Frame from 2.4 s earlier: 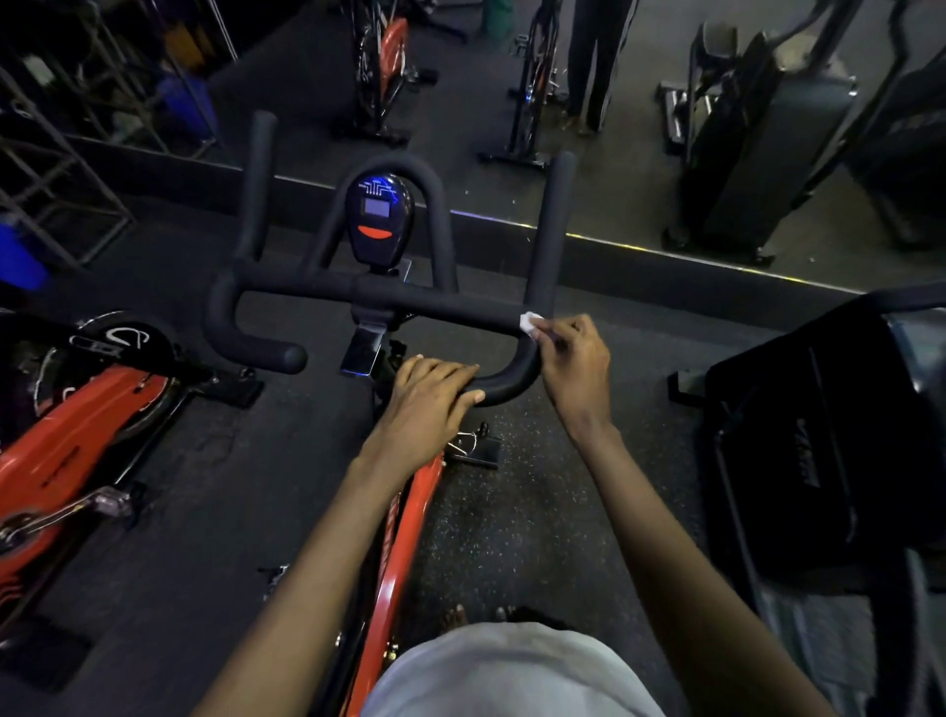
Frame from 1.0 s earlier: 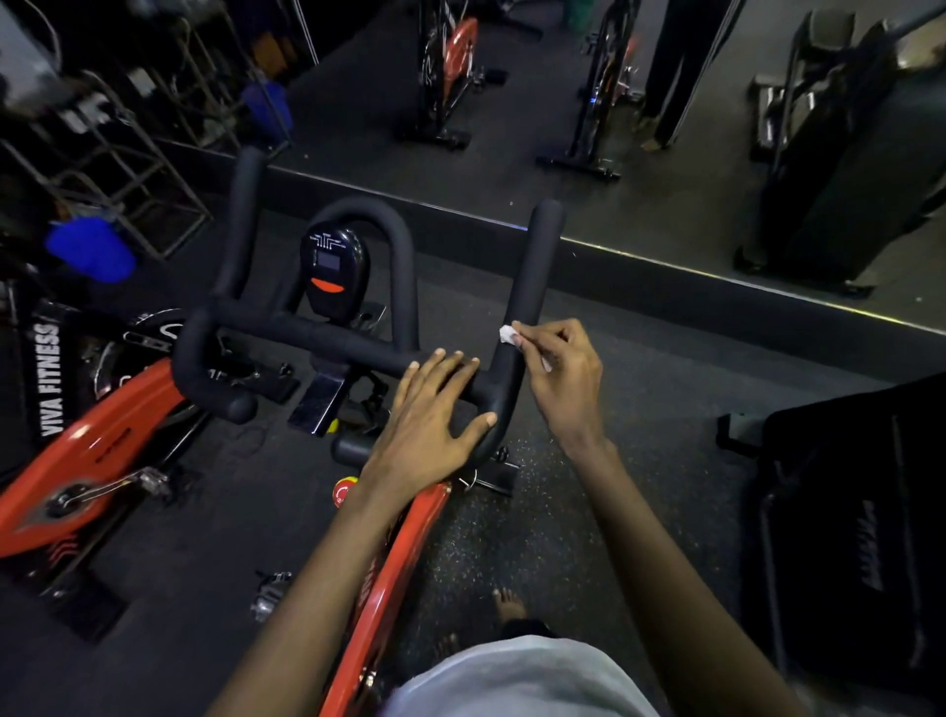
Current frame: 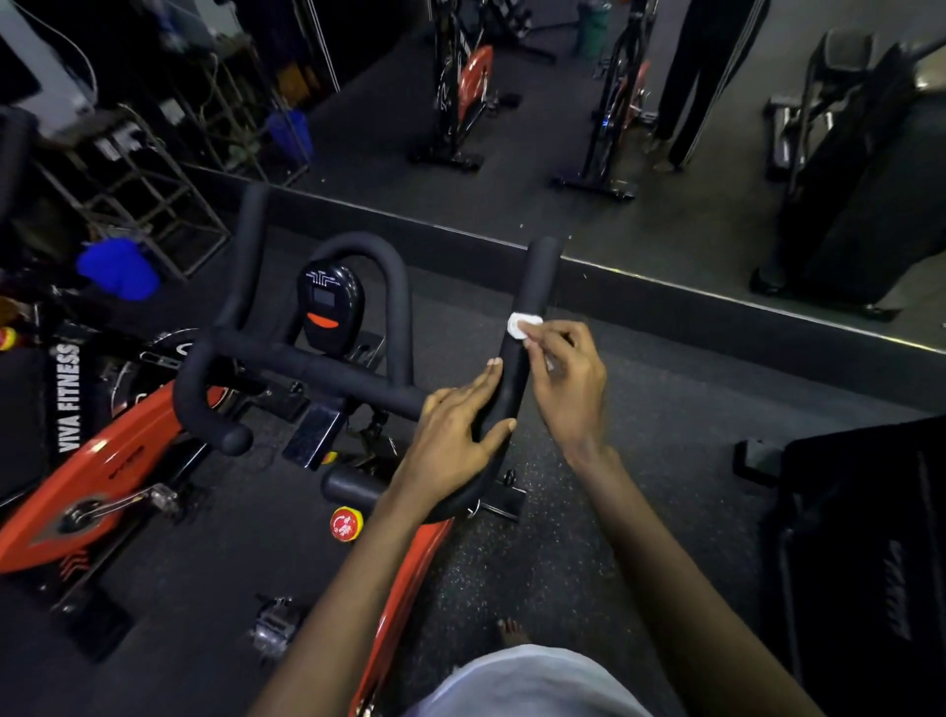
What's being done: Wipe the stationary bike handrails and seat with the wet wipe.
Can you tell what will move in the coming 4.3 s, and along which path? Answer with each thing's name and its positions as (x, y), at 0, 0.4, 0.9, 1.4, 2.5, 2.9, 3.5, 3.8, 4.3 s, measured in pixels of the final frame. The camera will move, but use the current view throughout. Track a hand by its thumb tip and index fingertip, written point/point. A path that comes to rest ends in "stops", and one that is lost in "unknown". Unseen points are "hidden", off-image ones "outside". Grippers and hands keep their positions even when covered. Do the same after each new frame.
white wet wipe: (522, 324) (522, 306) (528, 296) (542, 264) (517, 297) (460, 398) (471, 406) (427, 399) (396, 388)
left hand: (511, 422)/(496, 359) (504, 410)/(481, 363) (500, 400)/(483, 388) (500, 401)/(483, 389) (437, 435)/(429, 392) (408, 452)/(410, 399) (379, 447)/(368, 407) (374, 450)/(347, 396) (360, 446)/(329, 379)
right hand: (535, 339)/(527, 324) (535, 323)/(527, 307) (545, 306)/(537, 287) (556, 277)/(554, 256) (531, 316)/(517, 300) (475, 396)/(458, 387) (478, 412)/(470, 399) (432, 406)/(425, 396) (408, 410)/(396, 396)

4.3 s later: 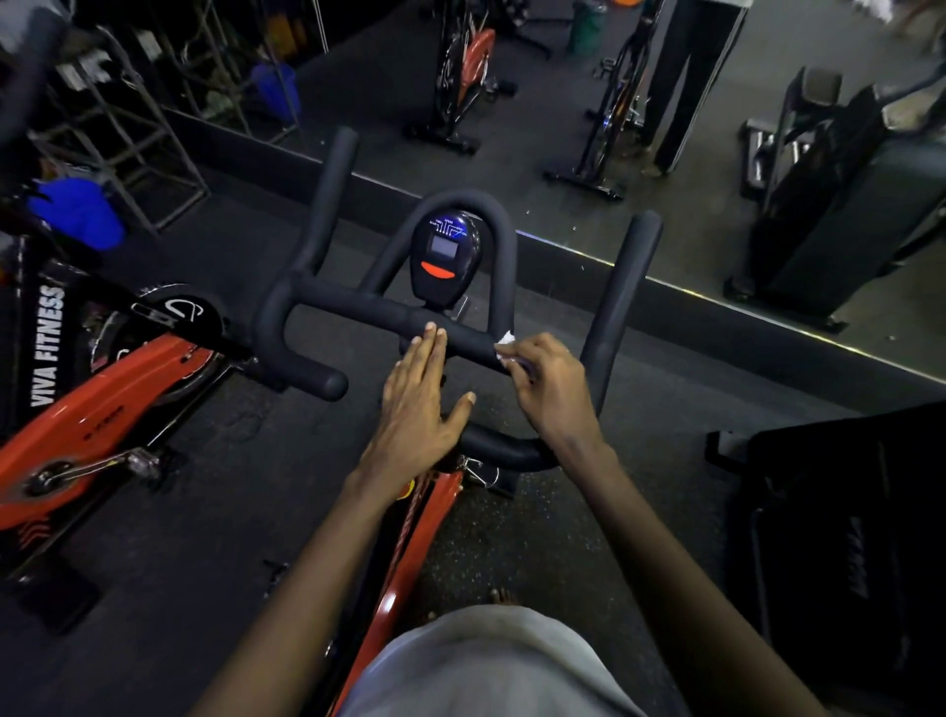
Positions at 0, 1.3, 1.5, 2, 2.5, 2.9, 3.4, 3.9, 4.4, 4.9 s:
white wet wipe: (506, 343) (457, 336) (487, 333) (496, 311) (495, 295) (498, 261) (490, 230) (485, 205) (480, 202) (454, 187)
left hand: (469, 396)/(436, 331) (412, 373)/(404, 315) (424, 347)/(404, 307) (434, 339)/(401, 291) (418, 317)/(383, 276) (418, 308)/(376, 261) (416, 308)/(377, 261) (382, 292)/(359, 273) stops
right hand: (517, 365)/(504, 351) (473, 354)/(460, 340) (509, 346)/(496, 334) (513, 326)/(507, 317) (509, 306)/(502, 295) (511, 270)/(506, 259) (508, 240)/(502, 230) (505, 211)/(497, 200) (497, 205)/(485, 194) (464, 182)/(456, 177)

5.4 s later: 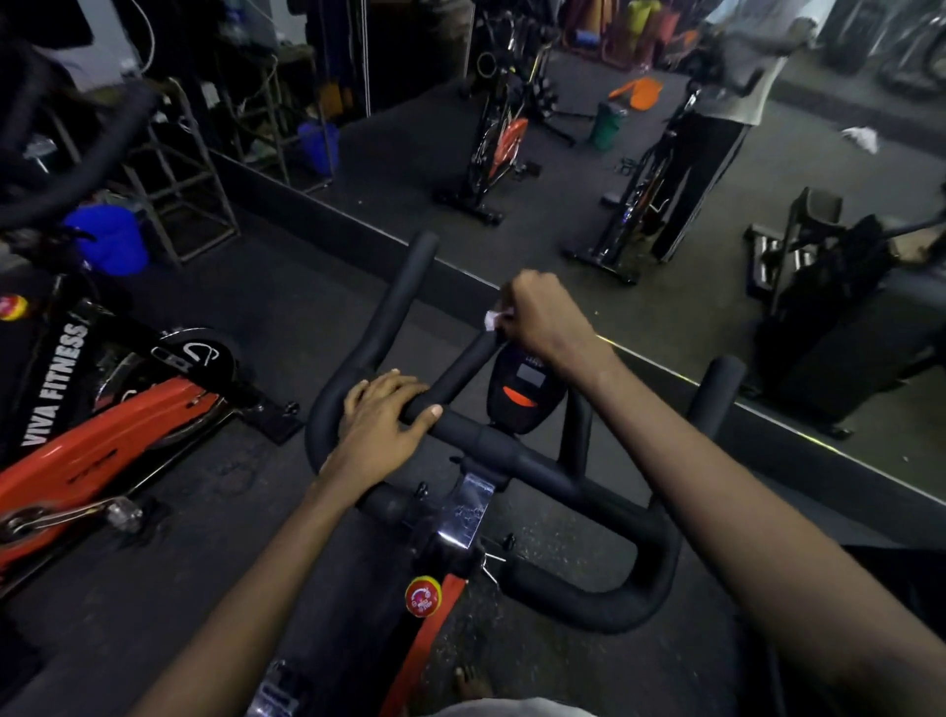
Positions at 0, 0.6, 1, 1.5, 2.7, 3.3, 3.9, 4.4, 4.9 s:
white wet wipe: (492, 319) (440, 361) (424, 385) (446, 422) (408, 406) (360, 379) (357, 337) (381, 288) (388, 274)
left hand: (426, 401)/(418, 383) (387, 407)/(386, 372) (391, 408)/(393, 372) (390, 409)/(392, 373) (334, 410)/(327, 369) (331, 409)/(318, 377) (350, 400)/(343, 380) (362, 355)/(354, 336) (374, 345)/(364, 315)
right hand: (502, 319)/(507, 313) (464, 383)/(450, 377) (432, 400)/(425, 405) (463, 438)/(449, 432) (422, 413)/(417, 417) (368, 379)/(364, 378) (366, 340)/(369, 351) (393, 298)/(384, 298) (398, 287)/(386, 278)

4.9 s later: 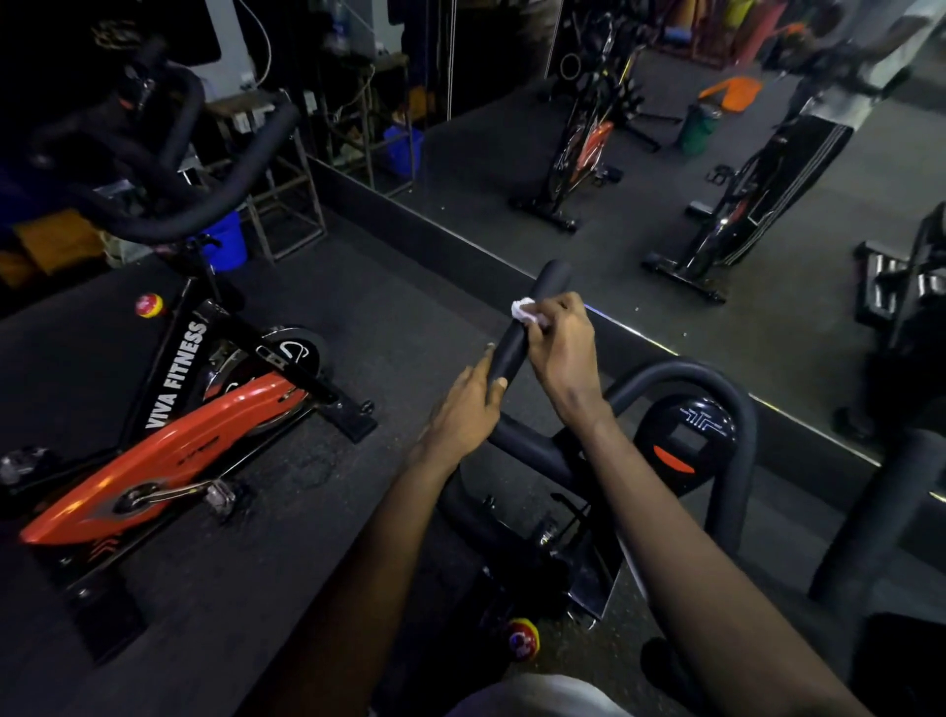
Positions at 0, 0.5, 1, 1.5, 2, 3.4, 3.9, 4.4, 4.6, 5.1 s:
white wet wipe: (523, 309) (536, 299) (541, 291) (565, 270) (573, 272) (479, 380) (463, 399) (450, 422) (438, 479) (452, 513)
left hand: (500, 379)/(487, 346) (500, 381)/(488, 345) (501, 380)/(489, 345) (503, 378)/(490, 343) (501, 378)/(490, 341) (436, 464)/(430, 435) (436, 473)/(429, 446) (423, 485)/(430, 463) (418, 477)/(428, 458) (428, 461)/(431, 437)
right hand: (533, 322)/(521, 313) (547, 309)/(537, 305) (551, 301)/(545, 297) (567, 268)/(567, 278) (575, 276)/(569, 274) (488, 381)/(479, 383) (472, 406)/(465, 405) (465, 426)/(445, 423) (454, 478)/(438, 479) (467, 512)/(445, 513)

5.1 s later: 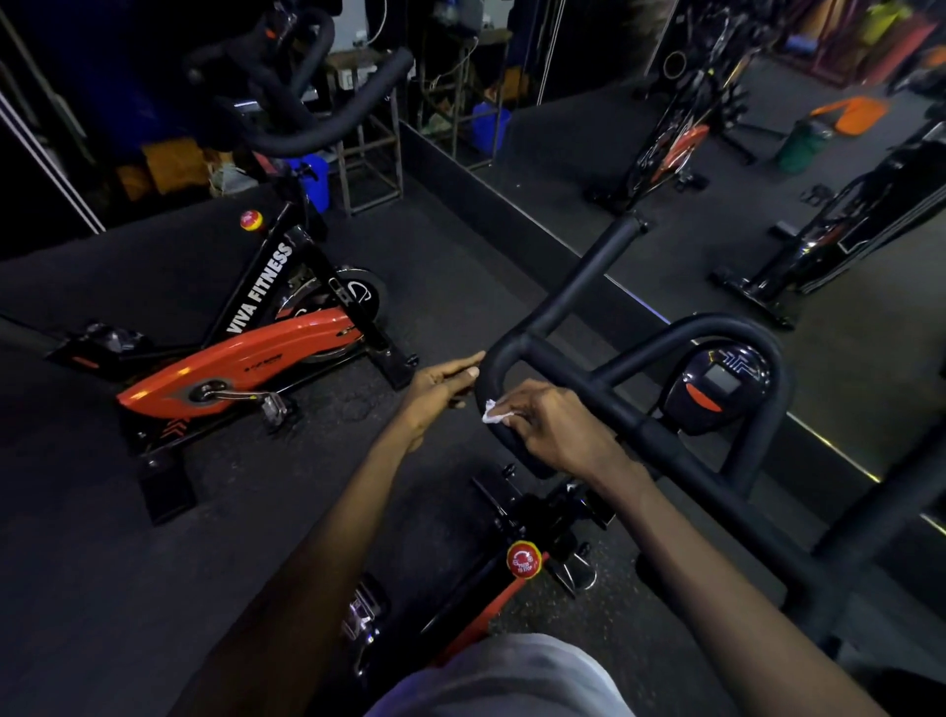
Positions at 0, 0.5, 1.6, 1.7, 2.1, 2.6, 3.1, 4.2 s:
white wet wipe: (492, 412) (497, 421) (525, 443) (537, 453) (605, 486) (612, 486) (612, 499) (682, 370)
left hand: (477, 371)/(483, 353) (487, 377)/(484, 356) (499, 394)/(487, 362) (503, 399)/(492, 365) (546, 441)/(548, 435) (564, 456)/(560, 455) (572, 449)/(550, 456) (618, 425)/(616, 365)
right hand: (505, 414)/(486, 411) (503, 429)/(495, 429) (538, 454)/(524, 449) (547, 461)/(534, 454) (617, 489)/(606, 488) (616, 499)/(624, 515) (634, 510)/(632, 518) (693, 392)/(685, 378)

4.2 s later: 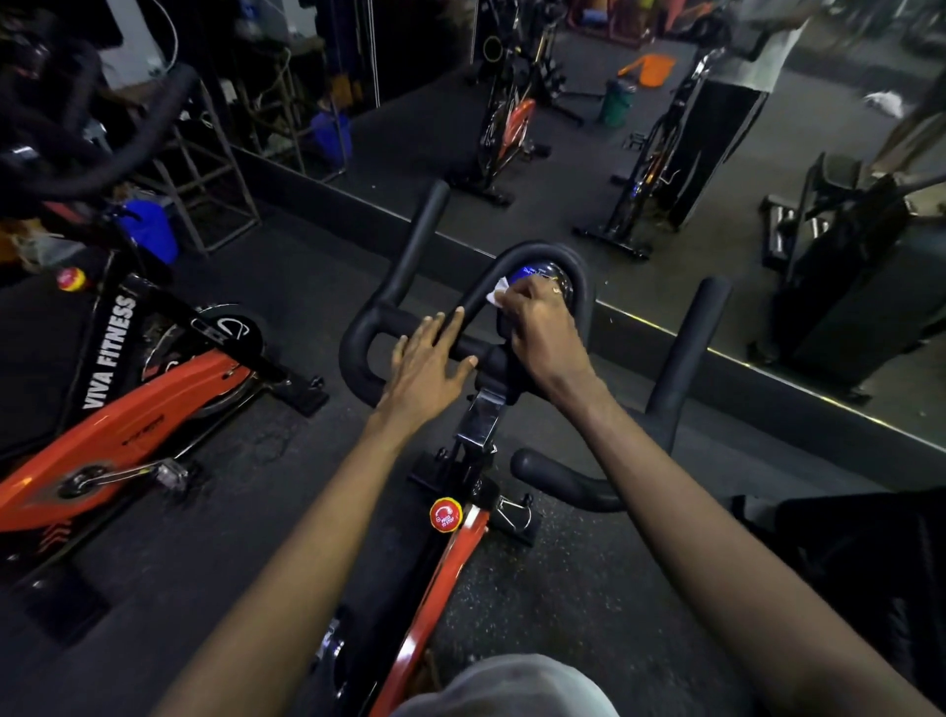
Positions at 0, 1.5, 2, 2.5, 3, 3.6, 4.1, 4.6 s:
white wet wipe: (498, 293) (507, 329) (516, 320) (520, 328) (449, 384) (268, 667) outside outside
left hand: (469, 358)/(454, 308) (463, 355)/(457, 305) (463, 359)/(458, 308) (437, 383)/(406, 341) (285, 534)/(240, 482) outside outside outside
right hand: (511, 308)/(503, 299) (518, 347)/(508, 334) (528, 337)/(520, 329) (537, 334)/(517, 316) (470, 386)/(446, 381) (303, 668)/(267, 655) outside outside

